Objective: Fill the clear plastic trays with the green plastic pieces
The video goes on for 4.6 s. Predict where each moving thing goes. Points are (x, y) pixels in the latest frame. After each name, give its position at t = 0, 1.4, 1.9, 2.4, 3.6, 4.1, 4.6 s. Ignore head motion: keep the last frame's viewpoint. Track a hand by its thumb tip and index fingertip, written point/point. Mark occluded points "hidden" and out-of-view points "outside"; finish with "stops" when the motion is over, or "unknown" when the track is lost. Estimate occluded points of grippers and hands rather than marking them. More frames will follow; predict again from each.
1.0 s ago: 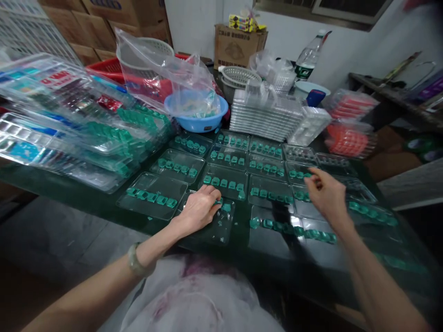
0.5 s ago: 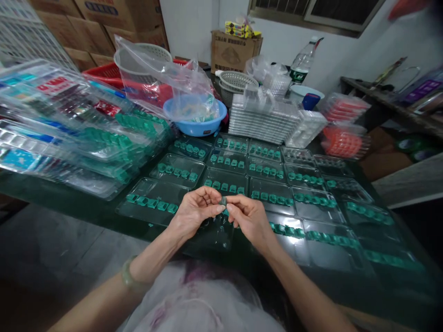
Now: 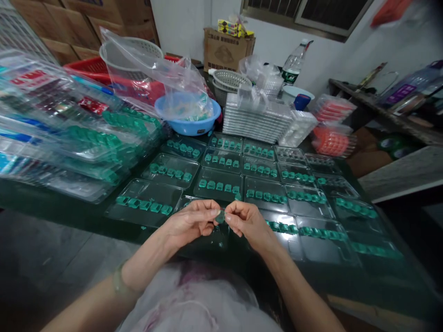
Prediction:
green plastic piece: (220, 217) (330, 175) hidden hidden hidden hidden hidden
green plastic piece: hidden hidden hidden hidden (208, 212) (192, 206) (195, 204)
right hand: (226, 216)/(226, 220) (327, 174)/(329, 174) (329, 181)/(325, 181) (311, 179)/(309, 170) (215, 208)/(209, 208) (206, 220)/(208, 225) (212, 214)/(201, 211)

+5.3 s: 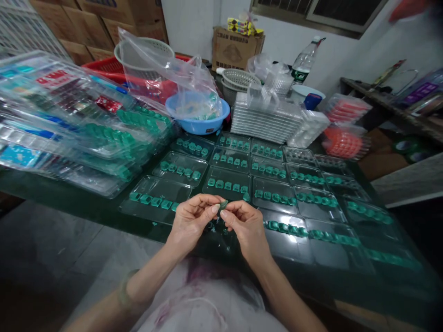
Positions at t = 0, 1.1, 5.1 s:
green plastic piece: (223, 207) (233, 215) (340, 174)
left hand: (219, 208)/(220, 203) (232, 217)/(233, 212) (255, 189)/(252, 186)
right hand: (224, 212)/(224, 213) (236, 216)/(239, 219) (337, 175)/(340, 174)

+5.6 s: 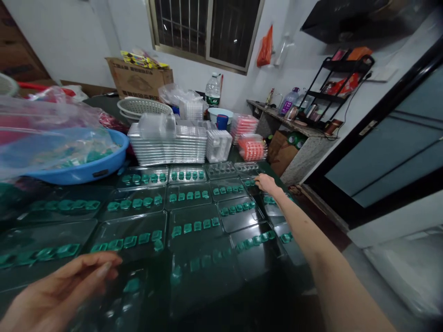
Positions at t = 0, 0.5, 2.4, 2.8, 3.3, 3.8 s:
green plastic piece: (132, 286) (132, 286) (265, 178) (262, 179) hidden hidden

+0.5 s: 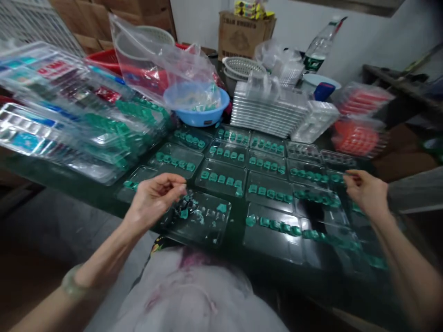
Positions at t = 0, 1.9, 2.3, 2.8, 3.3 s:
green plastic piece: (221, 207) (363, 177) (357, 176) hidden hidden

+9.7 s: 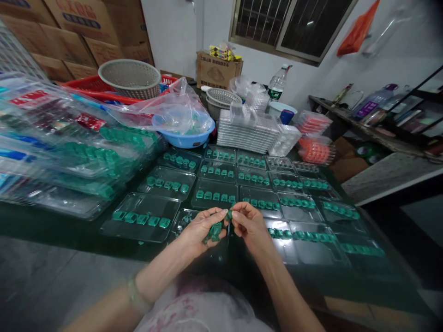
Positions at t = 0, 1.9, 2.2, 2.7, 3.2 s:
handful of green plastic pieces: (214, 231) (201, 210) (202, 210) (204, 212) (215, 219)
green plastic piece: (229, 215) (272, 154) (269, 154) (265, 161) (265, 161)
left hand: (227, 212)/(224, 217) (212, 196)/(214, 198) (212, 196)/(214, 200) (208, 194)/(214, 199) (217, 199)/(220, 204)
right hand: (234, 213)/(236, 211) (270, 159)/(272, 158) (268, 162)/(271, 161) (268, 164)/(271, 158) (221, 212)/(214, 212)

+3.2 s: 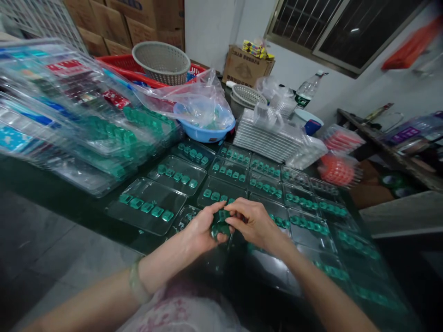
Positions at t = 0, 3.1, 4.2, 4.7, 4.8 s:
handful of green plastic pieces: (221, 224) hidden (220, 245) (221, 244) (223, 244)
right hand: (229, 220)/(222, 217) (228, 239)/(224, 235) (245, 225)/(244, 219) stops

